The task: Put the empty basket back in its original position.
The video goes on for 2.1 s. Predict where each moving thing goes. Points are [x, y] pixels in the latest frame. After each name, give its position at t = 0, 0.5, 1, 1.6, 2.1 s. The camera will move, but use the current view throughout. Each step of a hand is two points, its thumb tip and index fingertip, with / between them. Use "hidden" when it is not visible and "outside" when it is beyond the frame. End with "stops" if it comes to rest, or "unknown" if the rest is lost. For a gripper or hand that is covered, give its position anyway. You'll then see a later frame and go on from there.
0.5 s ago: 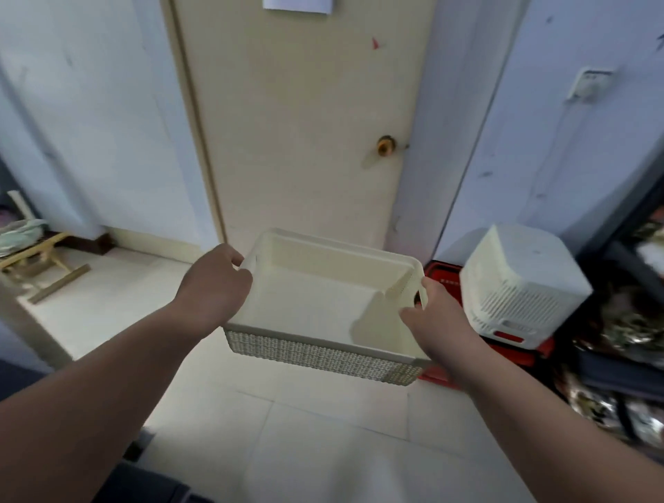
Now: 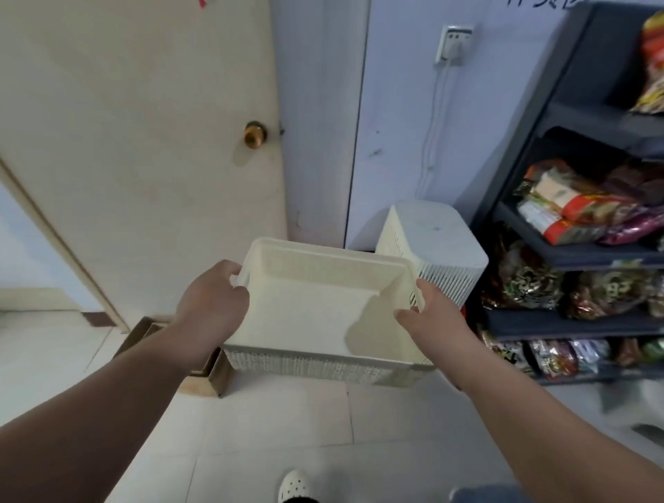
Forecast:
cream rectangular plastic basket: [328, 310] [403, 230] [443, 207] [436, 209] [438, 208]
left hand: [236, 283]/[245, 264] [342, 211]/[348, 205] [397, 196]/[397, 192] [397, 201]/[390, 197] [402, 203]/[394, 198]
right hand: [399, 308]/[399, 288] [455, 232]/[458, 218] [483, 206]/[475, 200] [469, 207]/[466, 199] [471, 207]/[466, 201]

